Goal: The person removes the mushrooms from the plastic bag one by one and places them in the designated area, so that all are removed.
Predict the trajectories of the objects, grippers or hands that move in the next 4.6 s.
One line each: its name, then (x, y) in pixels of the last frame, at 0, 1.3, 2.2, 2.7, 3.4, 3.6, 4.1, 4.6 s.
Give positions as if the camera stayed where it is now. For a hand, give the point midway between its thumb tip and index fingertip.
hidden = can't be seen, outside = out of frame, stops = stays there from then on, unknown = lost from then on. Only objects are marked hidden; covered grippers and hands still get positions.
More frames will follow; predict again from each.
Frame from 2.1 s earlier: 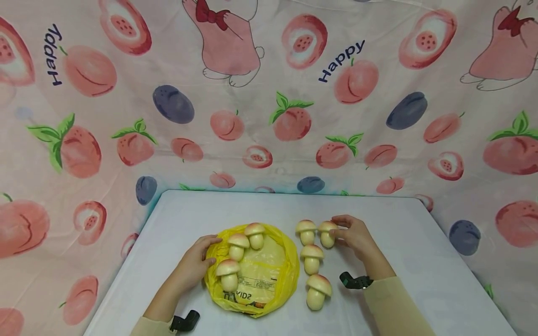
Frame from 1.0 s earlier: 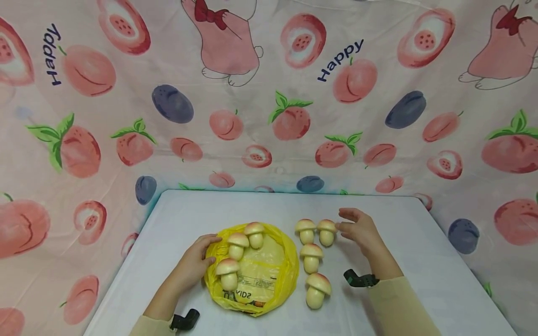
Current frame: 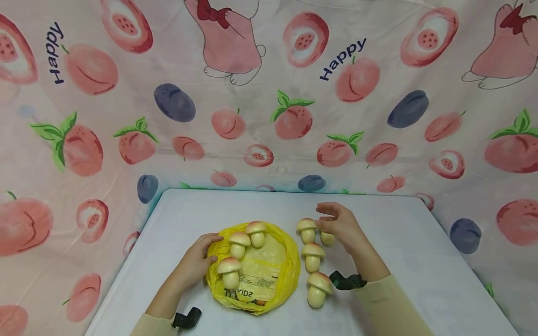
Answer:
cream toy mushroom with red-tinged cap: (256, 233) (256, 233) (256, 233) (255, 235) (258, 232) (258, 230) (264, 226) (283, 226)
right hand: (317, 213) (268, 223) (259, 224) (258, 226) (259, 223) (259, 221) (266, 218) (285, 216)

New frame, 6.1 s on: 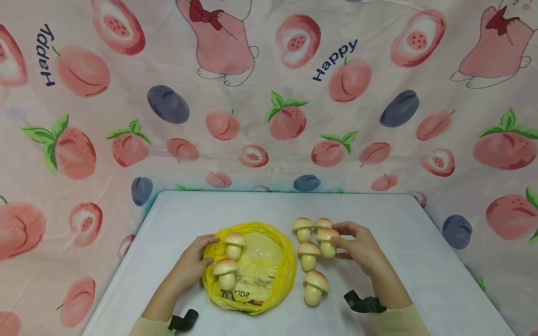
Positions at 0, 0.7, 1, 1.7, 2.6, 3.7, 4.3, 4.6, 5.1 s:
cream toy mushroom with red-tinged cap: (328, 242) (333, 252) stops
right hand: (331, 232) (336, 243) (335, 245) (335, 246) (348, 235) (286, 240) (257, 253) (245, 259) (235, 262)

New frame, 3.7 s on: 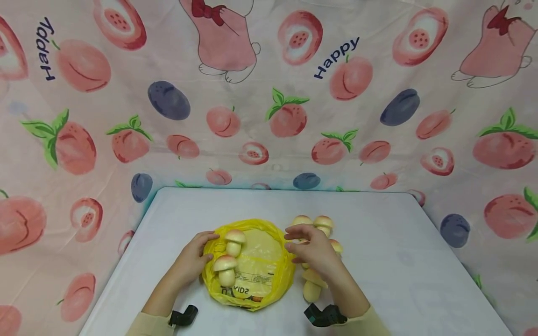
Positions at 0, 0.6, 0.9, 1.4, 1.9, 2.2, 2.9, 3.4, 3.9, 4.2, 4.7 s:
cream toy mushroom with red-tinged cap: (225, 270) (225, 270) (225, 270) (225, 270) (225, 270) (226, 271) (232, 268) (244, 265) (264, 265) (276, 267) (300, 266)
right hand: (286, 237) (257, 250) (245, 256) (235, 258) (229, 261) (228, 261) (236, 259) (248, 256) (268, 256) (282, 257) (306, 255)

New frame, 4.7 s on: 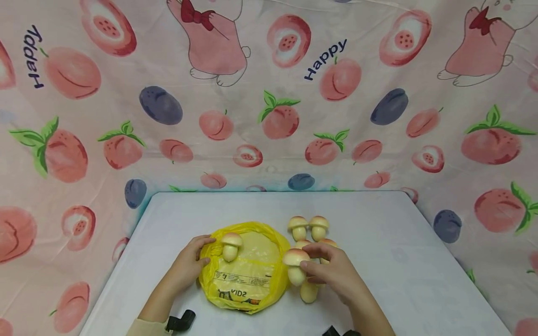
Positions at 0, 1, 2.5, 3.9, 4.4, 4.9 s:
cream toy mushroom with red-tinged cap: (296, 266) (334, 269) (335, 281) stops
right hand: (302, 255) (340, 258) (340, 270) (344, 242) (318, 232) (292, 234)

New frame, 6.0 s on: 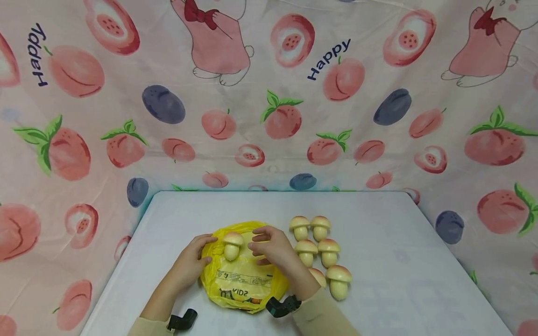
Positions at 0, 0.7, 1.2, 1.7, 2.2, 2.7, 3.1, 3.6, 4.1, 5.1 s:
cream toy mushroom with red-tinged cap: (232, 245) (232, 245) (232, 245) (231, 246) (230, 247) (231, 247) (235, 246) (247, 243) (264, 241) (312, 238)
right hand: (252, 238) (243, 239) (239, 237) (237, 237) (234, 239) (235, 239) (238, 238) (251, 234) (267, 232) (315, 229)

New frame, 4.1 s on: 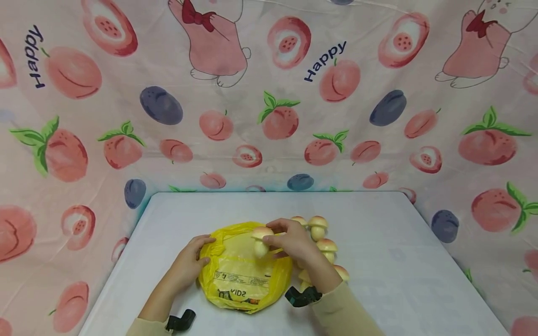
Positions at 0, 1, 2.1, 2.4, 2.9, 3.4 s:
cream toy mushroom with red-tinged cap: (261, 241) (309, 238) (348, 245) (351, 247) (351, 251) hidden
right hand: (265, 232) (313, 229) (351, 235) (355, 238) (355, 242) unknown

